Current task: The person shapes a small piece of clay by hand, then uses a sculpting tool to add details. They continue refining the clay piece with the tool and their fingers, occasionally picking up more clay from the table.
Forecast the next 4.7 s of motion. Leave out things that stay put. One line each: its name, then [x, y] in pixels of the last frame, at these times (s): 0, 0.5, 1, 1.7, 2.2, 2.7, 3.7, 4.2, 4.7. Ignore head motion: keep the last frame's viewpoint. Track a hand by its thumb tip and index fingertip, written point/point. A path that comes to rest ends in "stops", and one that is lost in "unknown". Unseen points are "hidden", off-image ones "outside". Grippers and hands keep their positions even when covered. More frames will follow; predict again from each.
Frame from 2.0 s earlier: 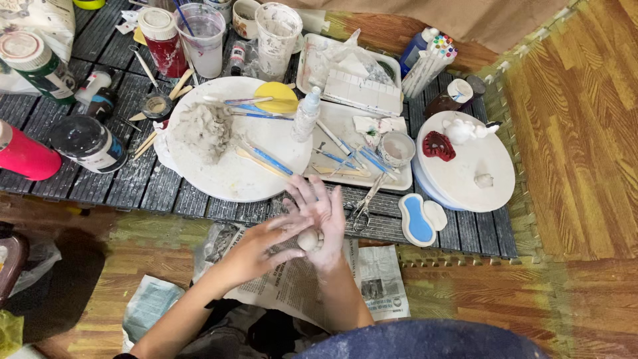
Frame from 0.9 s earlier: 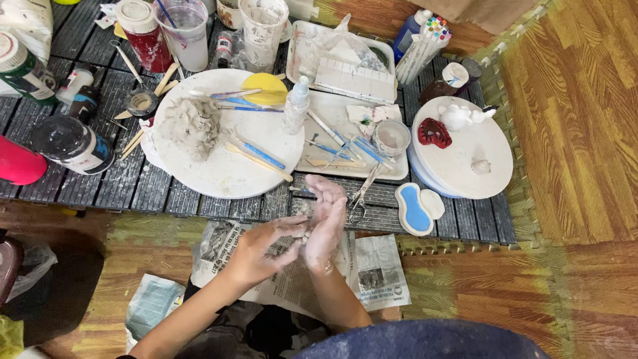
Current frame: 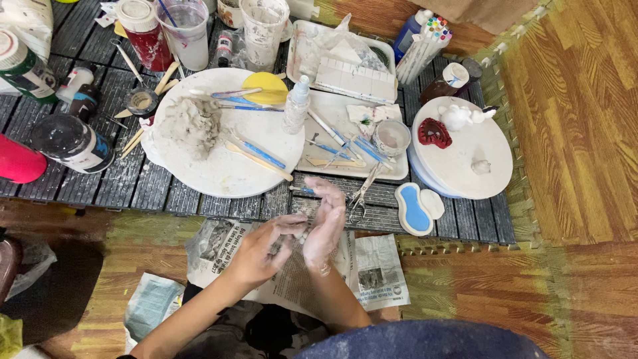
small gray clay piece: [300, 233] [299, 232] [296, 231] [273, 218] [275, 225] [279, 233] [282, 232] [278, 235] [276, 239]
left hand: [294, 240]/[298, 228] [291, 246]/[299, 221] [282, 239]/[295, 218] [264, 220]/[267, 207] [277, 241]/[273, 216] [275, 250]/[274, 227] [281, 262]/[268, 231] [277, 250]/[274, 226] [271, 255]/[269, 228]
right hand: [343, 209]/[314, 191] [349, 187]/[319, 182] [348, 190]/[318, 185] [280, 227]/[282, 198] [281, 233]/[282, 212] [284, 244]/[288, 223] [286, 243]/[292, 223] [278, 250]/[286, 228] [277, 253]/[284, 225]

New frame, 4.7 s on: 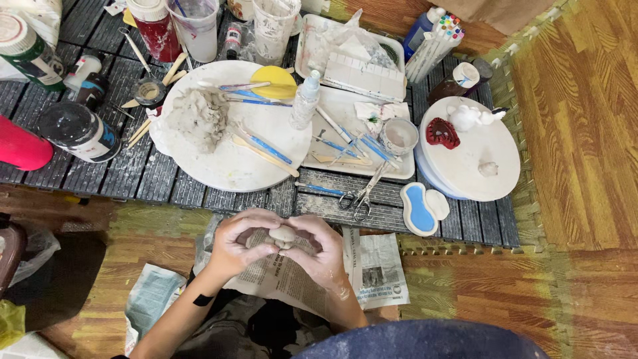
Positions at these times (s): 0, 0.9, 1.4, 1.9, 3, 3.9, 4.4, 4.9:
small gray clay piece: [282, 236] [288, 234] [283, 235] [284, 237] [281, 240] [290, 237] [294, 231] [289, 236]
left hand: [277, 252]/[276, 226] [288, 260]/[285, 232] [283, 249]/[276, 233] [277, 256]/[270, 230] [285, 252]/[257, 221] [280, 255]/[230, 207] [285, 254]/[282, 223] [282, 246]/[281, 217]
right hand: [283, 251]/[291, 222] [287, 242]/[293, 219] [280, 247]/[286, 220] [290, 245]/[290, 223] [283, 250]/[295, 226] [283, 250]/[293, 229] [286, 237]/[294, 220] [277, 236]/[290, 217]

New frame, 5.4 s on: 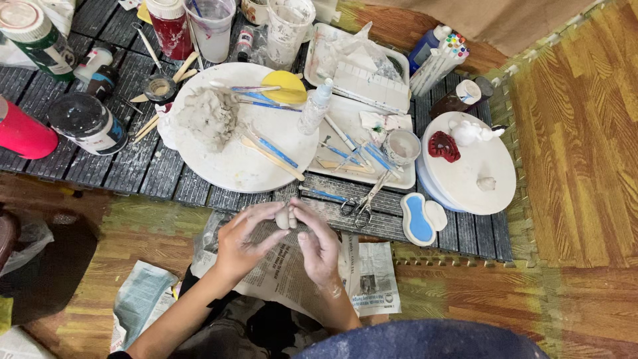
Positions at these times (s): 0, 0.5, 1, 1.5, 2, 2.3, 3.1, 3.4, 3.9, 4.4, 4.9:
small gray clay piece: [286, 217] [297, 221] [290, 221] [293, 229] [294, 233] [293, 236] [250, 211] [244, 204] [244, 208] [241, 208] [236, 207]
left hand: [288, 234]/[281, 207] [291, 235]/[289, 215] [290, 238]/[285, 212] [295, 252]/[291, 223] [291, 248]/[293, 228] [291, 250]/[292, 231] [248, 222]/[245, 199] [236, 214]/[238, 198] [236, 215]/[238, 196] [236, 217]/[235, 197] [230, 216]/[231, 199]
right hand: [298, 232]/[297, 211] [300, 231]/[301, 210] [292, 239]/[297, 217] [302, 233]/[299, 215] [313, 240]/[307, 214] [306, 235]/[301, 219] [334, 203]/[336, 189] [317, 197]/[318, 189] [285, 150]/[287, 142] [259, 120]/[269, 115] [262, 128]/[269, 123]

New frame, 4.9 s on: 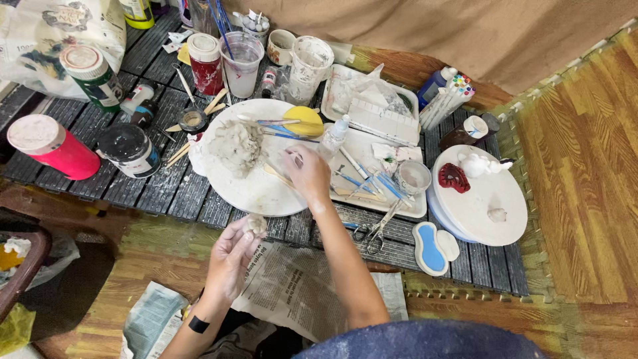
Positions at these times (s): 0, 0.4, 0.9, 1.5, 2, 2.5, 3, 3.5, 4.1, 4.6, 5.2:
small gray clay piece: [255, 226] [271, 227] [286, 234] [290, 238] stops
blue-handled sculpting tool with copper tip: [289, 166] [319, 228] [342, 258] [339, 263] [339, 266] [340, 266] [340, 266] [339, 268] [336, 269] [336, 269] [341, 267]
left hand: [250, 234]/[251, 218] [257, 225]/[276, 224] [274, 237]/[292, 230] [277, 240]/[293, 236] [282, 242]/[295, 233] [284, 243]/[295, 233] [286, 242]/[294, 233] [287, 245]/[292, 233] [288, 248]/[288, 238] [288, 247]/[285, 238] [278, 241]/[294, 234]
right hand: [283, 155]/[289, 151] [311, 233]/[315, 206] [335, 257]/[321, 251] [313, 253]/[318, 251] [312, 252]/[317, 248] [313, 251]/[318, 248] [314, 251]/[319, 248] [312, 253]/[317, 250] [313, 252]/[317, 249] [312, 253]/[316, 249] [316, 254]/[321, 251]

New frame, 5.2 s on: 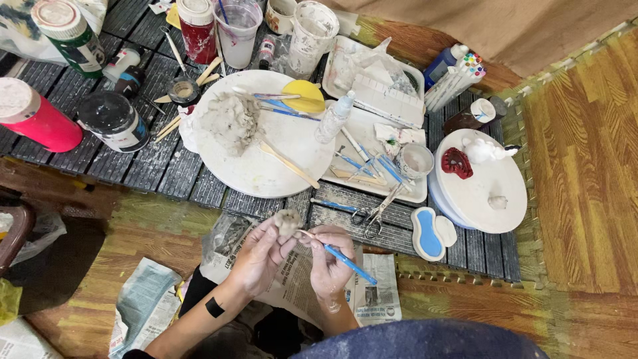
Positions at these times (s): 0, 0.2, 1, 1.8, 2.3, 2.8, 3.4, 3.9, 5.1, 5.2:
left hand: [273, 225]/[289, 218] [267, 223]/[292, 225] [272, 227]/[293, 229] [268, 221]/[296, 226] [266, 218]/[296, 228] [266, 218]/[293, 226] [268, 222]/[294, 224] [268, 222]/[293, 223] [264, 218]/[295, 231] [264, 218]/[294, 230]

